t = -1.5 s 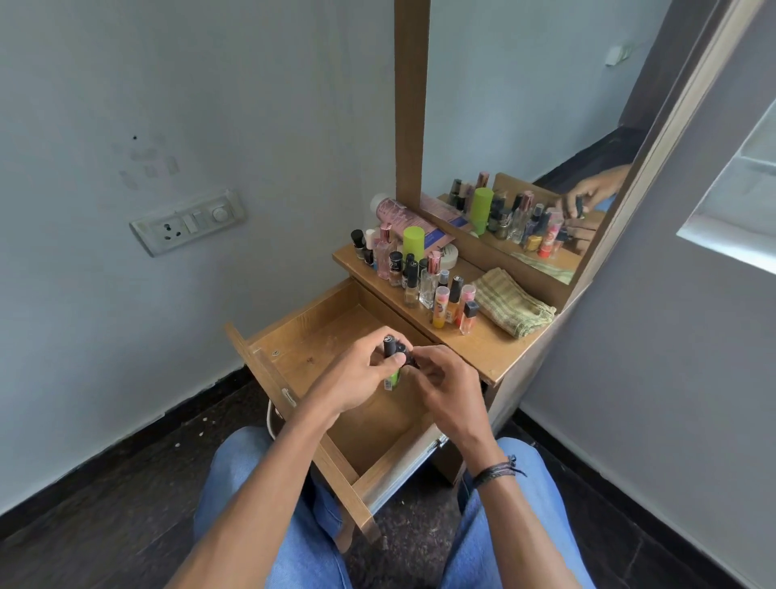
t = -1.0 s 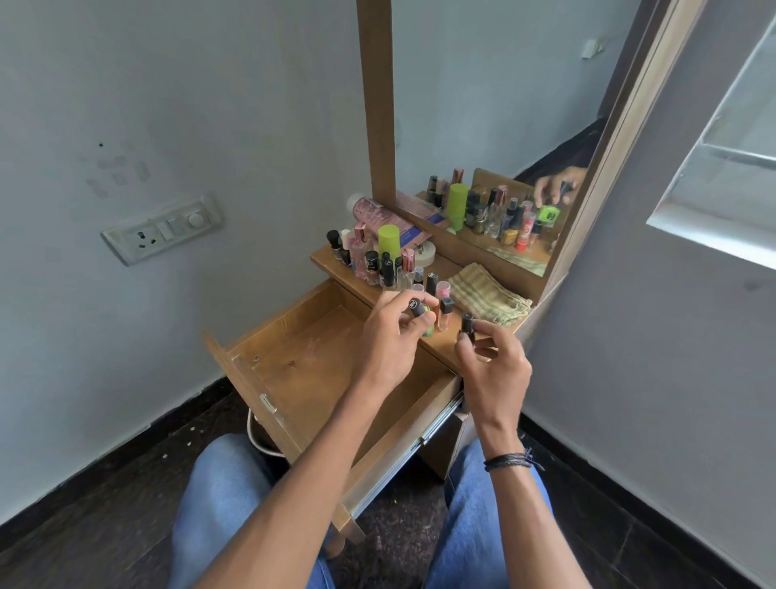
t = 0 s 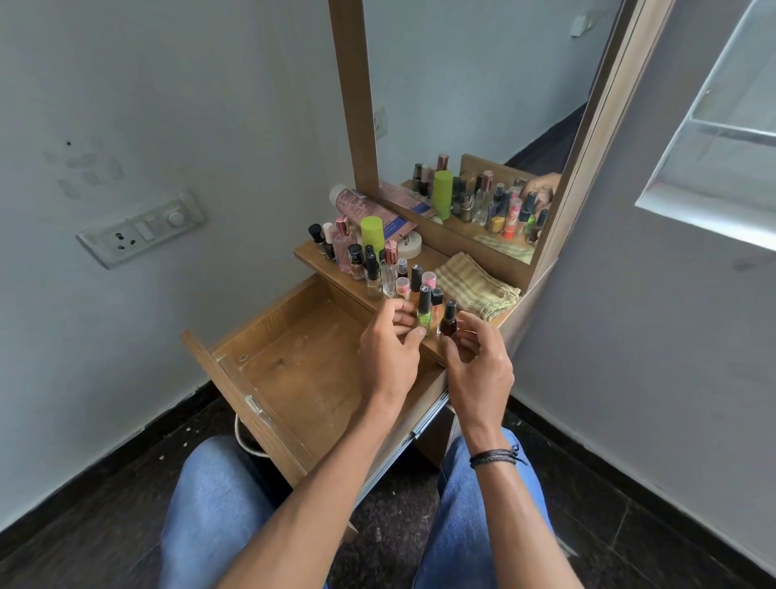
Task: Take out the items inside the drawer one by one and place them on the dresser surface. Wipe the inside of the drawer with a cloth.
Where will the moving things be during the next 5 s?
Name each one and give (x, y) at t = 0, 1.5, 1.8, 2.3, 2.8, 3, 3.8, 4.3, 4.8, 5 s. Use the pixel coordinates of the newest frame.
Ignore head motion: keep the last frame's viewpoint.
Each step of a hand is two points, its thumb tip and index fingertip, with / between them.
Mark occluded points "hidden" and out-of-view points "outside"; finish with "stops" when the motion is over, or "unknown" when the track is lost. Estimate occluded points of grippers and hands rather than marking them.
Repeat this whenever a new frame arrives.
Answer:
folded green checked cloth: (475, 287) (492, 393) (380, 405) (338, 366) (309, 320) (307, 327) (309, 322) (262, 353) (313, 320) (297, 329)
left hand: (422, 330)/(414, 310) (241, 430)/(240, 371) (215, 368)/(202, 353) (193, 344)/(198, 320) (198, 356)/(203, 324) stops
right hand: (443, 339)/(460, 314) (515, 368)/(510, 355) (405, 387)/(396, 384) (339, 341)/(338, 346) (319, 328)/(324, 317) (314, 343)/(307, 322) (316, 336)/(309, 318) (270, 383)/(245, 372) (320, 333)/(308, 314) (301, 346)/(289, 324)

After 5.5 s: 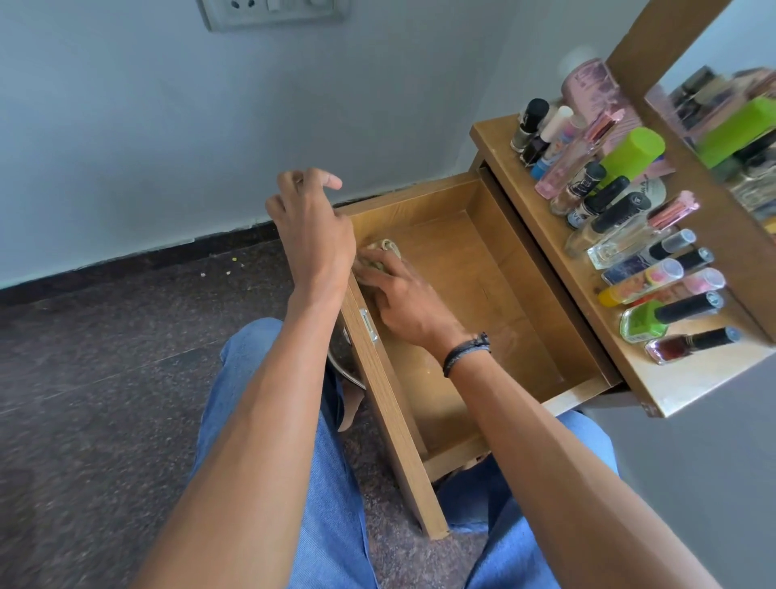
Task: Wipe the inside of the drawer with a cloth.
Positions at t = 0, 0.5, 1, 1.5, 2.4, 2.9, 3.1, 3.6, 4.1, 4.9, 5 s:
folded green checked cloth: (380, 254) (443, 229) (408, 256) (464, 266) (484, 292) (441, 323) (495, 309) (446, 333) (478, 336) (427, 351) (417, 342)
right hand: (380, 292)/(355, 267) (452, 252)/(434, 226) (408, 283)/(391, 249) (474, 294)/(442, 250) (492, 319)/(474, 271) (455, 352)/(418, 329) (503, 335)/(478, 294) (454, 360)/(428, 338) (488, 371)/(463, 334) (441, 386)/(406, 341) (429, 372)/(391, 331)

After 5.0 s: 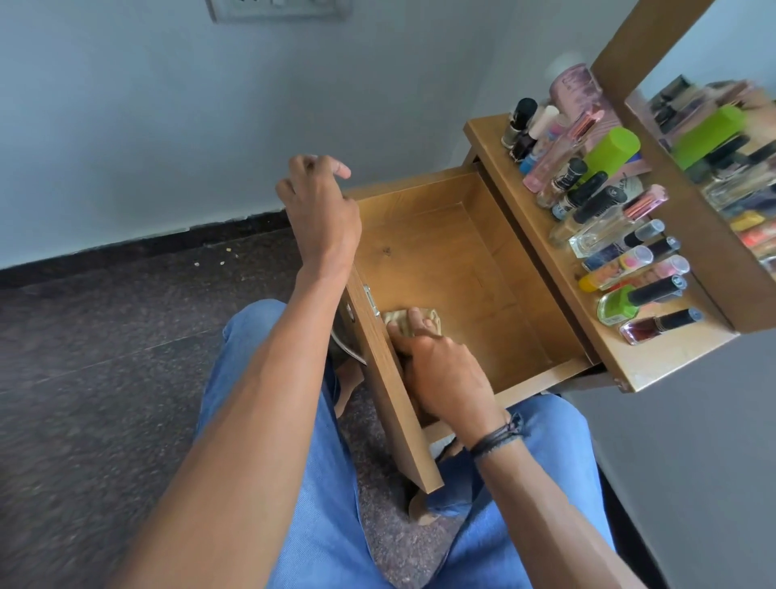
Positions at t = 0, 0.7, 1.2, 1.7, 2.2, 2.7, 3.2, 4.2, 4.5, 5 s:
folded green checked cloth: (410, 324) (380, 241) (414, 333) (395, 294) (382, 244) (400, 242) (453, 228) (478, 325) (431, 327) (442, 254)
right hand: (420, 352)/(385, 314) (377, 261)/(363, 236) (417, 366)/(386, 331) (405, 319)/(378, 285) (381, 266)/(360, 245) (401, 249)/(391, 239) (447, 239)/(439, 218) (470, 343)/(467, 326) (431, 349)/(427, 330) (443, 277)/(442, 270)

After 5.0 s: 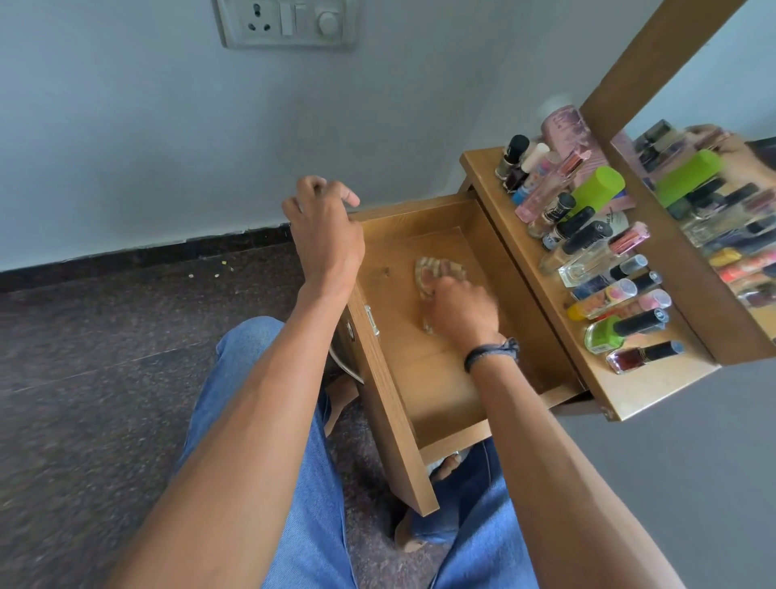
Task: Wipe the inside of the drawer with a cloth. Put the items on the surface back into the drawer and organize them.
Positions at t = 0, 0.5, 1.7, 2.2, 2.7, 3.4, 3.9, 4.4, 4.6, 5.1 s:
folded green checked cloth: (436, 278) (434, 269) (551, 394) (723, 470) (753, 312) (681, 319) (691, 331) stops
left hand: (325, 226)/(350, 202) (329, 228)/(354, 203) (421, 285)/(437, 295) (426, 316)/(430, 327) (431, 327)/(434, 334) (414, 311)/(430, 318) (393, 297)/(418, 295) (392, 295)/(419, 297) (402, 301)/(428, 300) (583, 349)/(581, 322)
right hand: (437, 300)/(436, 293) (432, 276)/(432, 273) (573, 407)/(567, 365) (759, 479)/(721, 426) (775, 336)/(771, 304) (681, 353)/(677, 324) (672, 402)/(663, 378) (652, 408)/(647, 385) (668, 405)/(664, 380) (640, 356)/(673, 337)

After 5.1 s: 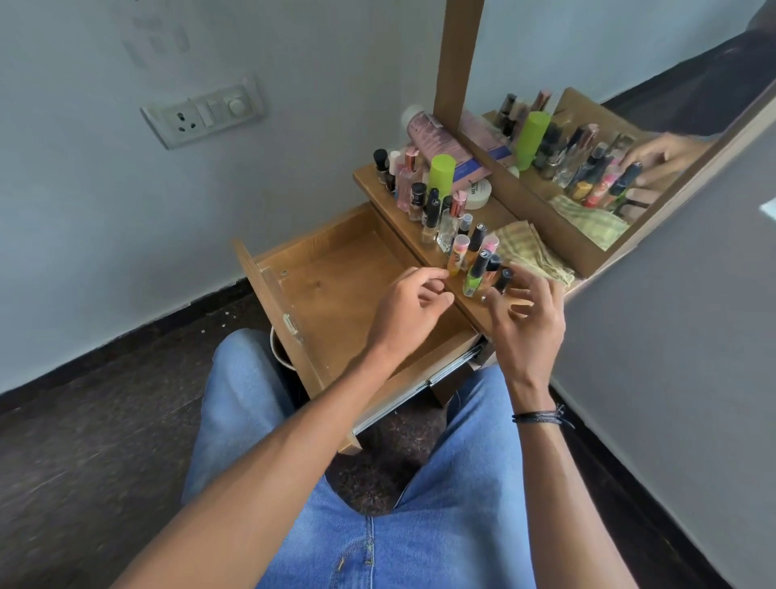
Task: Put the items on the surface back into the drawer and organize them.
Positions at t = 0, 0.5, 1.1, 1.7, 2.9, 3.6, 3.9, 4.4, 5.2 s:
green nail polish bottle with black cap: (475, 277) (475, 276) (413, 289) (299, 262) (291, 273) (290, 271) (290, 270) hidden hidden
dark red nail polish bottle with black cap: (500, 285) (497, 288) (473, 297) (356, 309) (362, 310) (362, 311) (361, 311) (326, 274) (302, 265)
left hand: (448, 295)/(447, 276) (485, 290)/(466, 278) (417, 299)/(408, 303) (301, 266)/(286, 264) (284, 273)/(279, 269) (277, 270)/(276, 257) (277, 269)/(275, 254) (281, 272)/(276, 246) (281, 269)/(276, 246)
right hand: (488, 288)/(509, 266) (488, 295)/(504, 279) (465, 307)/(477, 288) (354, 319)/(355, 301) (359, 319)/(359, 304) (360, 321)/(362, 306) (359, 321)/(361, 307) (328, 284)/(326, 274) (314, 278)/(310, 262)

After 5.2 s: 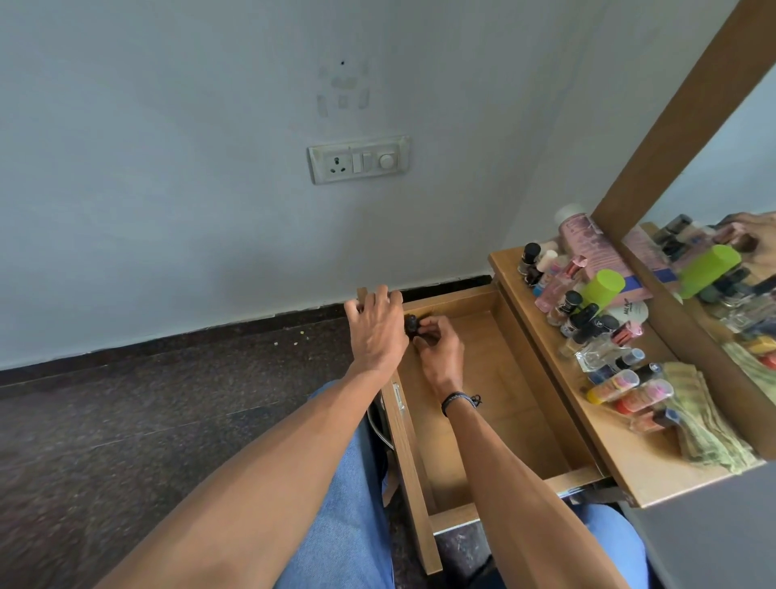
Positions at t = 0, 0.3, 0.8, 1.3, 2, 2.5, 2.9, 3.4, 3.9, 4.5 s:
yellow lip balm tube with pale pink cap: (612, 387) (612, 387) (612, 387) (612, 387) (619, 390) (511, 395) (436, 395) (440, 404) (437, 415) (430, 418)
coral lip balm tube with pink cap: (644, 397) (644, 397) (644, 397) (644, 397) (643, 395) (532, 398) (452, 398) (452, 406) (446, 414) hidden
peach nail polish bottle with black cap: (655, 421) (655, 421) (655, 421) (655, 419) (656, 416) (536, 419) (458, 410) (464, 414) (455, 422) (446, 427)
left hand: (393, 328)/(396, 304) (393, 328)/(397, 303) (401, 330)/(401, 294) (513, 380)/(523, 351) (622, 404)/(616, 391) (522, 414)/(521, 395) (446, 404)/(442, 398) (443, 405)/(440, 400) (438, 406)/(439, 400) (426, 416)/(430, 401)
right hand: (419, 343)/(420, 327) (419, 342)/(418, 329) (453, 377)/(455, 366) (667, 416)/(704, 416) (634, 401)/(646, 389) (531, 414)/(531, 402) (450, 411)/(444, 400) (448, 415)/(454, 405) (438, 422)/(444, 412) (434, 430)/(429, 420)

